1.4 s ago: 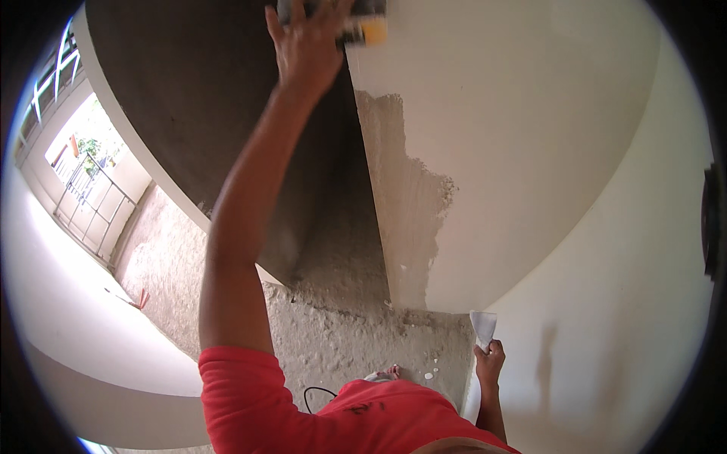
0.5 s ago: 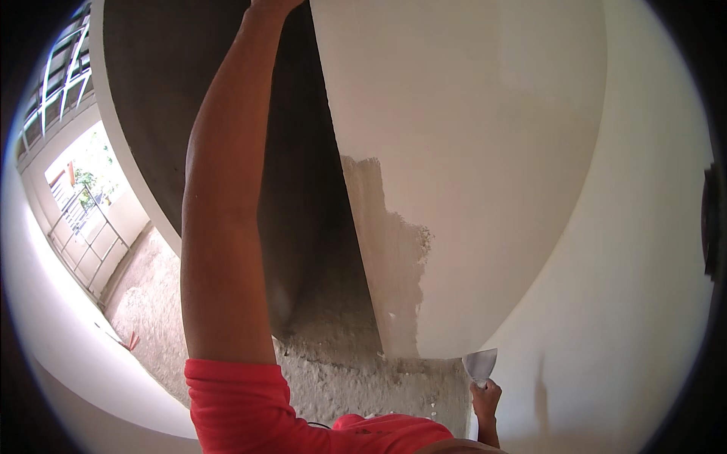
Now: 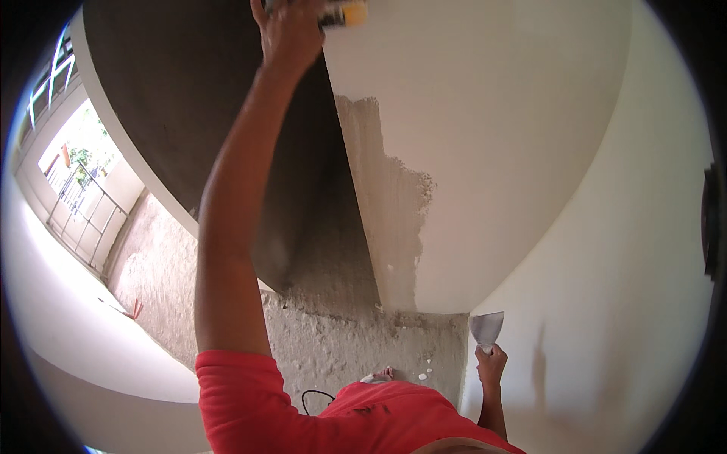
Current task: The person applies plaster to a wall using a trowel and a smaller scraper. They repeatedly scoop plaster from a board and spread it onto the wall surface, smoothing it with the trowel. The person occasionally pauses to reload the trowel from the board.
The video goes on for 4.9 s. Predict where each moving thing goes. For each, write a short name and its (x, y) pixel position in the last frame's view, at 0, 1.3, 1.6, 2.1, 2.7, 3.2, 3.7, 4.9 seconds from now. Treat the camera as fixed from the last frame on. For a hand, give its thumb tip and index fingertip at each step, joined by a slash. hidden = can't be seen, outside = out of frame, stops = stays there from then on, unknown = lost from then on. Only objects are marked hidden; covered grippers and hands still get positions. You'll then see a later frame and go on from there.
wide trowel with orange and black handle: (329, 9) (301, 191) (324, 128) outside (314, 184) (437, 319) outside hidden
small metal scraper: (486, 330) (474, 285) (450, 304) (456, 295) (437, 284) (494, 343) (482, 341) (491, 325)
left hand: (307, 15)/outside (321, 213)/(313, 198) (328, 134)/(321, 116) outside (282, 188)/(304, 136) (418, 312)/(424, 294) outside unknown
right hand: (479, 351)/(485, 357) (471, 316)/(475, 312) (442, 328)/(444, 326) (443, 319)/(445, 318) (427, 308)/(435, 294) (481, 362)/(485, 340) (477, 363)/(478, 363) (487, 350)/(487, 348)

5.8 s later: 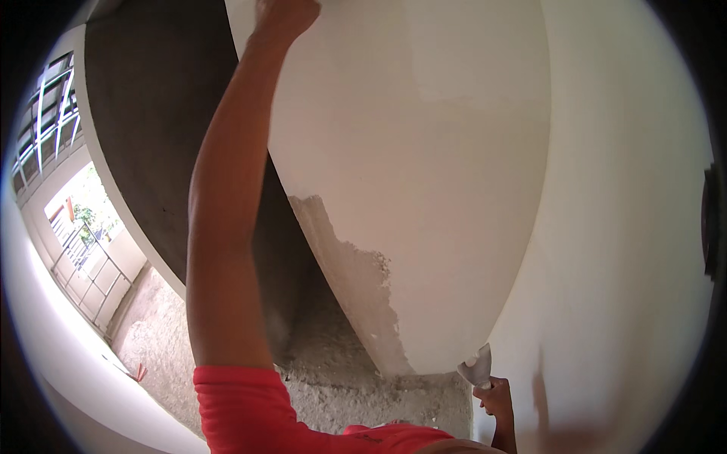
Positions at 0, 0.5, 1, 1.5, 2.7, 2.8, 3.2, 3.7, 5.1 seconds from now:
wide trowel with orange and black handle: hidden (260, 66) (238, 36) (282, 326) outside outside outside hidden outside
small metal scraper: (477, 368) (472, 371) (458, 373) (464, 376) outside outside outside outside outside
left hand: (285, 1)/outside (241, 85)/(263, 46) (215, 40)/(224, 18) (289, 349)/(281, 346) outside outside outside outside outside
right hand: (472, 391)/(474, 391) (471, 395)/(474, 397) (458, 397)/(461, 399) (467, 399)/(471, 398) outside outside outside outside outside

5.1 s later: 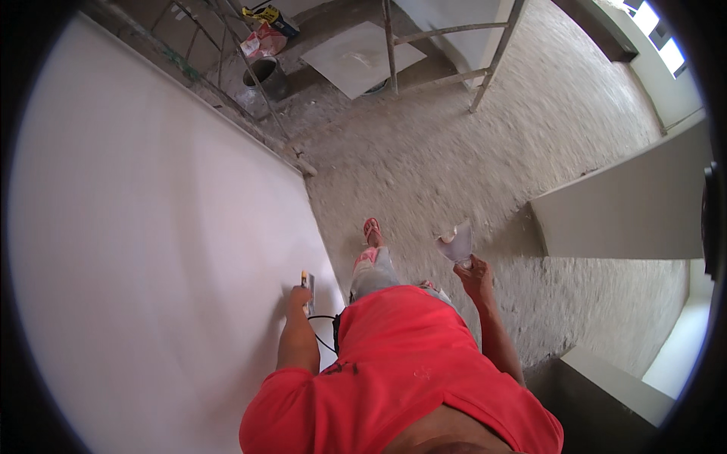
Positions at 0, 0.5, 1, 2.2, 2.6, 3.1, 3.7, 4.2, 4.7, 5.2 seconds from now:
wide trowel with orange and black handle: (308, 291) (298, 202) (308, 170) (361, 65) (372, 60) (369, 57) (346, 55) (361, 60) (356, 49) (347, 60)
small metal scraper: (458, 245) (399, 170) (380, 116) (377, 92) (382, 103) (385, 100) (382, 98) (382, 94) stops
left hand: (309, 294)/(305, 293) (294, 207)/(293, 207) (304, 173)/(303, 176) (354, 66)/(359, 65) (372, 60)/(374, 61) (360, 56)/(367, 56) (344, 58)/(345, 59) (352, 58)/(358, 57) (351, 53)/(356, 50) (348, 63)/(353, 61)
right hand: (458, 266)/(464, 268) (400, 187)/(406, 189) (381, 128)/(389, 129) (373, 94)/(377, 96) (378, 103)/(382, 104) (380, 100)/(384, 99) (379, 98)/(381, 97) (377, 94)/(380, 94) stops

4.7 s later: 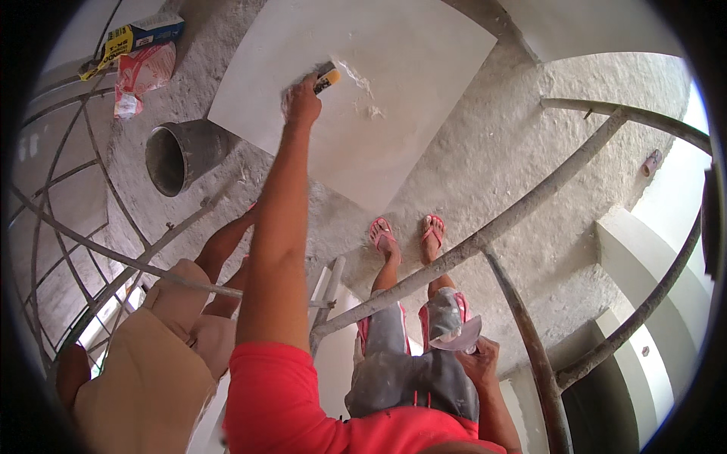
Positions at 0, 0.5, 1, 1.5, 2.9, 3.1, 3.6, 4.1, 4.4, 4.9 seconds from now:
wide trowel with orange and black handle: (315, 82) (310, 122) (357, 109) (312, 104) (333, 131) (315, 101) (350, 131) (284, 239) (358, 377) (210, 273)
small metal scraper: (460, 337) (457, 334) (456, 333) (459, 337) (462, 336) (465, 336) (470, 322) (405, 262) (463, 343) (445, 386)
left hand: (309, 101)/(316, 83) (317, 132)/(323, 116) (335, 112)/(339, 103) (309, 122)/(315, 109) (333, 139)/(334, 131) (320, 115)/(322, 110) (343, 148)/(343, 144) (314, 289)/(288, 252) (350, 384)/(358, 365) (236, 310)/(232, 280)
right hand: (458, 347)/(461, 343) (457, 344)/(461, 340) (457, 347)/(460, 341) (457, 348)/(462, 343) (457, 348)/(463, 345) (462, 348)/(469, 345) (469, 343)/(477, 336) (415, 304)/(428, 289) (445, 355)/(458, 339) (443, 405)/(456, 395)

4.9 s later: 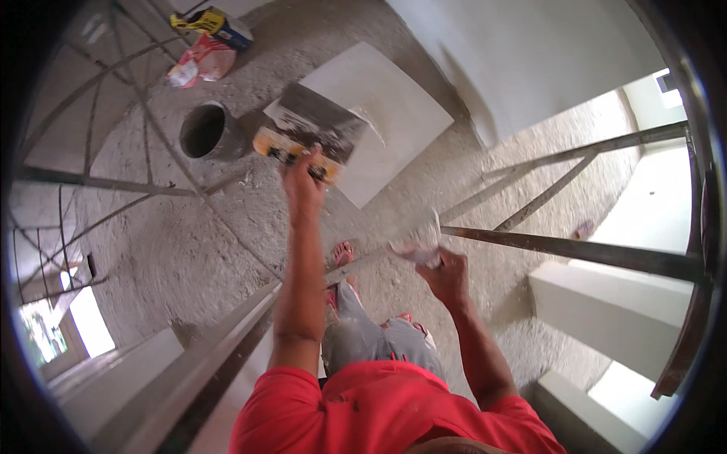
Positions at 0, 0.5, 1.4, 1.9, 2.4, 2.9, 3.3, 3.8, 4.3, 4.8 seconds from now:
wide trowel with orange and black handle: (311, 132) (410, 293) (517, 307) (523, 300) (511, 299) (516, 305) (532, 304) (542, 289) (541, 282) (541, 268)
small metal scraper: (420, 242) (478, 339) (501, 409) (488, 373) (472, 353) (500, 340) (449, 320) (398, 298) (370, 278) (373, 301)
left hand: (313, 154)/(308, 150) (407, 296)/(406, 296) (516, 311)/(513, 303) (521, 294)/(521, 294) (515, 287)/(514, 296) (522, 293)/(520, 305) (535, 286)/(536, 299) (539, 277)/(543, 287) (537, 267)/(541, 279) (539, 253)/(543, 265)
right hand: (420, 267)/(428, 259) (473, 358)/(477, 356) (485, 416)/(480, 414) (471, 363)/(462, 368) (472, 327)/(468, 330) (503, 312)/(504, 335) (461, 325)/(472, 338) (389, 281)/(384, 290) (362, 260)/(359, 262) (368, 278)/(365, 284)

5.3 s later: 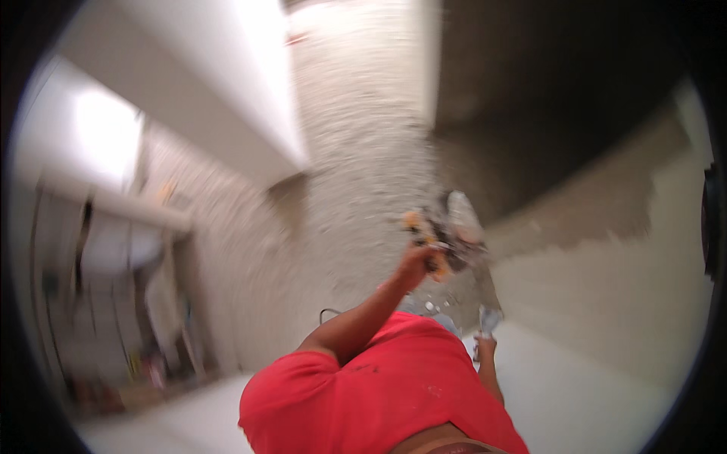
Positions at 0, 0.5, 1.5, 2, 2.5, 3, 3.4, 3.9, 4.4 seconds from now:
wide trowel with orange and black handle: (445, 236) (194, 312) (403, 261) (397, 265) (387, 264) (375, 261) (380, 261) (378, 259) (369, 272)
small metal scraper: (487, 322) (426, 371) (487, 312) (478, 307) (478, 297) (467, 283) (469, 288) (469, 284) (468, 303)
left hand: (433, 250)/(438, 240) (195, 329)/(199, 307) (407, 276)/(399, 257) (403, 281)/(394, 265) (392, 281)/(382, 263) (385, 277)/(371, 259) (388, 280)/(376, 258) (387, 278)/(375, 258) (360, 298)/(362, 284)
right hand: (472, 338)/(477, 332) (401, 374)/(405, 365) (457, 319)/(455, 312) (455, 310)/(454, 305) (452, 302)/(451, 297) (444, 291)/(443, 286) (446, 292)/(446, 287) (448, 290)/(448, 286) (464, 324)/(465, 321)

